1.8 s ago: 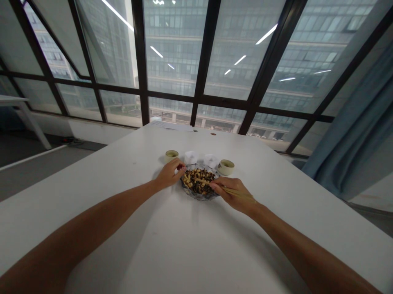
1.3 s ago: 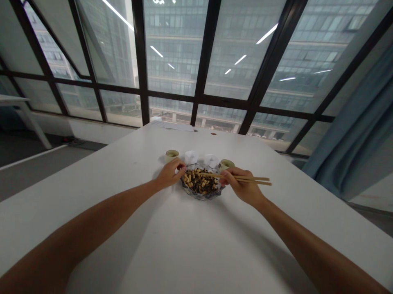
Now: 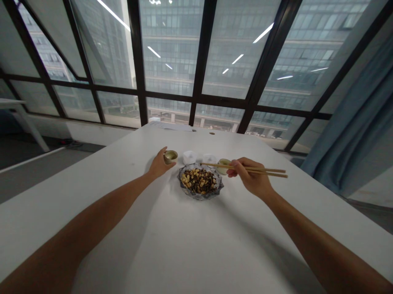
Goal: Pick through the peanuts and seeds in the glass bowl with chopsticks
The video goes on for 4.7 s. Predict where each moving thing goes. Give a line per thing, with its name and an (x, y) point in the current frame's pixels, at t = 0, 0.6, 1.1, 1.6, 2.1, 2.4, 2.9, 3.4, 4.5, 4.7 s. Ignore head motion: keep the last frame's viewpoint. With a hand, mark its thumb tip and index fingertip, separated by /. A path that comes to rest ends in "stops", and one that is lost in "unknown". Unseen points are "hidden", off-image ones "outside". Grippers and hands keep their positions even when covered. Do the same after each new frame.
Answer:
pair of wooden chopsticks: (243, 169) (248, 163) (245, 168) (246, 168) (212, 162) (232, 163) (239, 168) (242, 176) (242, 180) (240, 183)
left hand: (174, 163)/(167, 148) (173, 162)/(167, 151) (191, 159)/(187, 148) (188, 158)/(195, 147) (192, 159)/(193, 145) (192, 159)/(191, 148) (192, 160)/(187, 151) (181, 162)/(181, 159) (177, 164)/(173, 154) (175, 164)/(168, 151)
right hand: (230, 161)/(229, 170) (242, 153)/(237, 161) (233, 161)/(233, 171) (233, 161)/(234, 170) (207, 159)/(206, 163) (223, 155)/(221, 166) (228, 160)/(227, 173) (227, 169)/(228, 181) (246, 172)/(237, 178) (244, 173)/(234, 179)

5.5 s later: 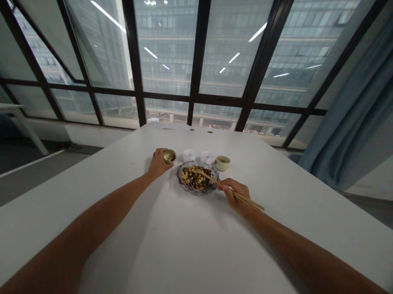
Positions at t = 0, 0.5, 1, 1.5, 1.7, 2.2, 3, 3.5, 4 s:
pair of wooden chopsticks: (227, 189) (229, 186) (237, 178) (239, 185) (237, 182) (250, 172) (246, 166) (239, 170) (242, 164)
left hand: (171, 164)/(168, 151) (171, 163)/(168, 148) (173, 162)/(166, 151) (193, 154)/(185, 144) (193, 155)/(188, 144) (208, 160)/(211, 146) (206, 160)/(205, 147) (194, 156)/(193, 151) (172, 156)/(169, 147)
right hand: (221, 185)/(217, 188) (224, 179)/(220, 184) (241, 168)/(231, 175) (231, 176)/(225, 181) (233, 174)/(227, 179) (250, 164)/(241, 168) (240, 155)/(232, 166) (223, 164)/(226, 177) (232, 155)/(230, 166)

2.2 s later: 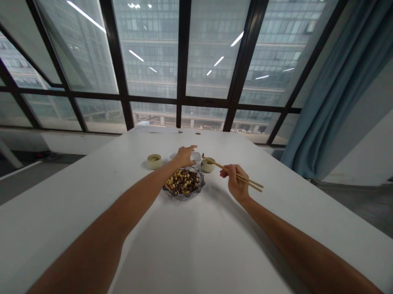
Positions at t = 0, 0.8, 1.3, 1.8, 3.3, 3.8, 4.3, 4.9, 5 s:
pair of wooden chopsticks: (232, 172) (227, 166) (220, 171) (223, 166) (208, 179) (207, 176) stops
left hand: (195, 163)/(197, 148) (192, 162)/(191, 150) (180, 159)/(179, 154) (158, 161)/(154, 152) (159, 166)/(151, 158) stops
right hand: (231, 164)/(224, 168) (220, 157)/(215, 168) (204, 167)/(209, 179) (213, 157)/(213, 167) (202, 171)/(202, 164) (202, 165)/(208, 177) (202, 168)/(208, 180) (199, 173)/(203, 180) (198, 174)/(203, 180)

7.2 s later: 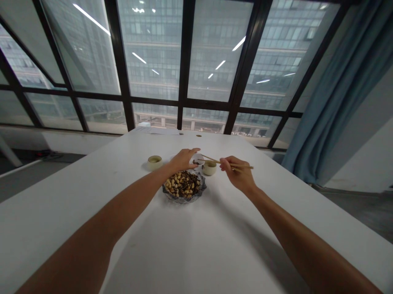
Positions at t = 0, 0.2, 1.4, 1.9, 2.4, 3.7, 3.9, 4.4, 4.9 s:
pair of wooden chopsticks: (225, 163) (232, 165) (211, 184) (211, 183) (209, 181) (219, 168) (219, 171) (222, 170) (229, 161)
left hand: (196, 166)/(199, 150) (195, 165)/(194, 152) (167, 170)/(168, 173) (166, 171)/(168, 173) (166, 171)/(168, 173) (165, 169)/(167, 170) (159, 163)/(154, 152) (160, 168)/(155, 152) (162, 165)/(153, 151)
right hand: (220, 158)/(220, 166) (225, 154)/(223, 167) (199, 177)/(209, 189) (200, 178)/(209, 190) (198, 178)/(204, 187) (214, 159)/(216, 169) (210, 168)/(213, 175) (212, 166)/(214, 173) (223, 152)/(223, 162)

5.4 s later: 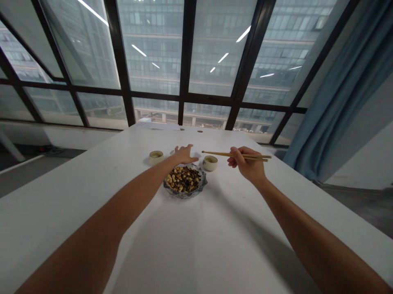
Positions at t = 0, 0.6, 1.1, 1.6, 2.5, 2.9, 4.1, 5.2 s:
pair of wooden chopsticks: (236, 155) (239, 154) (233, 158) (203, 161) (217, 172) (211, 173) (207, 177) (210, 173)
left hand: (197, 160)/(192, 146) (193, 160)/(193, 145) (178, 161)/(182, 146) (179, 159)/(187, 144) (176, 154)/(173, 154) (171, 164)/(164, 169) stops
right hand: (230, 147)/(230, 157) (233, 146)/(233, 155) (228, 150)/(227, 160) (197, 158)/(197, 164) (204, 162)/(212, 175) (200, 169)/(204, 177) (199, 167)/(205, 180) (200, 174)/(207, 180)

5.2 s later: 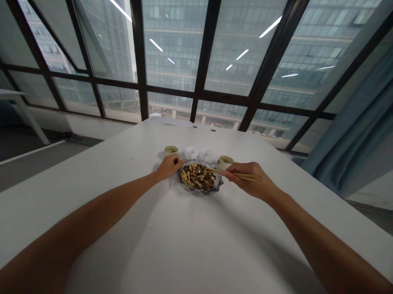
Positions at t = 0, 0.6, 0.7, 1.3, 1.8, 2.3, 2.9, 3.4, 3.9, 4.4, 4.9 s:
pair of wooden chopsticks: (232, 174) (230, 179) (232, 178) (241, 163) (230, 183) (246, 159) (243, 164) (222, 162) (236, 154) (229, 167) (237, 158)
left hand: (185, 161)/(178, 165) (185, 161)/(178, 165) (185, 160)/(178, 165) (176, 158)/(168, 143) (173, 160)/(173, 146) (175, 156)/(168, 145) (193, 156)/(193, 143) (190, 156)/(195, 141) (193, 156)/(193, 143) (193, 152)/(191, 147) (186, 162)/(186, 161)
right hand: (221, 173)/(226, 180) (220, 179)/(226, 187) (222, 175)/(227, 184) (236, 154)/(236, 165) (221, 183)/(222, 186) (243, 148)/(240, 161) (237, 157)/(237, 166) (218, 160)/(217, 165) (233, 140)/(230, 157) (218, 160)/(224, 171) (226, 151)/(231, 161)

